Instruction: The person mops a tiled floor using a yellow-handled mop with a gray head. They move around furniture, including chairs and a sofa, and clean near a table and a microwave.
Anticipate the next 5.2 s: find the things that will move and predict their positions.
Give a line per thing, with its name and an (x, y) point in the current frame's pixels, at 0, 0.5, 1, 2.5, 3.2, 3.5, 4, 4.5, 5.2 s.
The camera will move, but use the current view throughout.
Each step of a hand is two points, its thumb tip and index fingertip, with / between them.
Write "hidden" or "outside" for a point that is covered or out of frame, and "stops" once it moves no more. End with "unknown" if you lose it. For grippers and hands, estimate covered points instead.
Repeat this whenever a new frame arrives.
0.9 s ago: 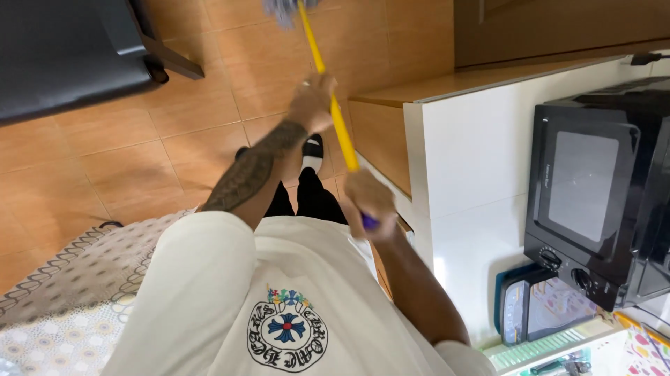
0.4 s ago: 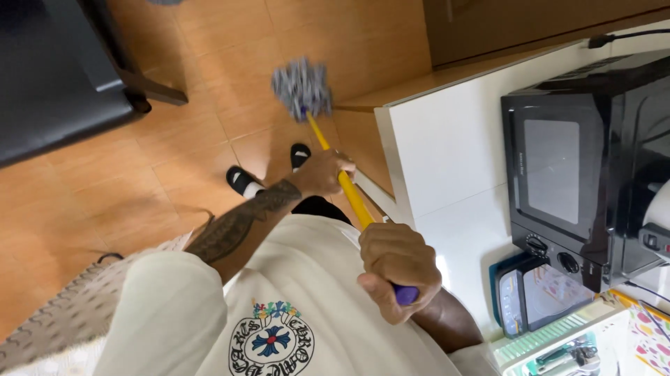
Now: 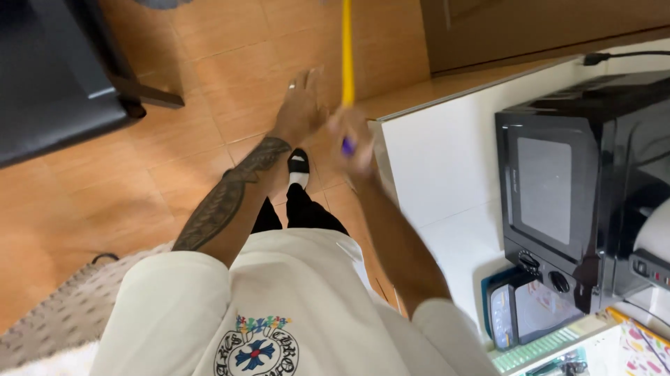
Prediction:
yellow-handled mop with gray head: (348, 57) (376, 55) (265, 180) (160, 244) (330, 246) (317, 266) (288, 307) (352, 313) (259, 352)
left hand: (325, 105)/(316, 70) (347, 125)/(339, 84) (282, 233)/(275, 226) (185, 275)/(170, 265) (364, 328)/(364, 318) (357, 338)/(355, 331) outside outside outside
right hand: (353, 119)/(347, 128) (356, 137)/(356, 133) outside/(282, 366) (201, 373)/(204, 374) outside outside outside outside outside

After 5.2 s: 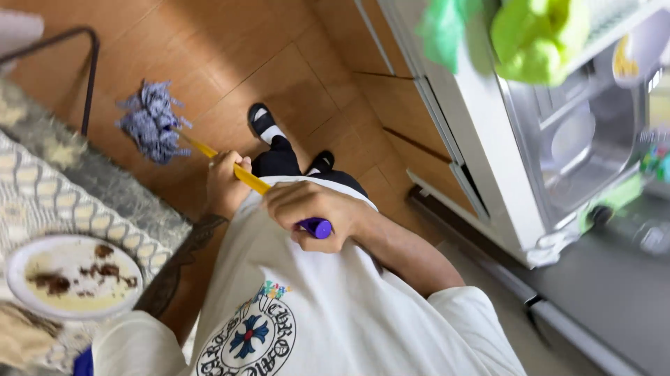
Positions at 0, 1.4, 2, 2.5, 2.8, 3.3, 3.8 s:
yellow-handled mop with gray head: (207, 151) (390, 269) (442, 328) (459, 307) (466, 298) (474, 287) (474, 287)
left hand: (251, 162)/(243, 169) (415, 340)/(424, 331) outside (474, 297)/(460, 289) (400, 224)/(388, 217) (344, 219)/(342, 223) (370, 214)/(362, 219)
right hand: (304, 240)/(312, 231) outside outside unknown

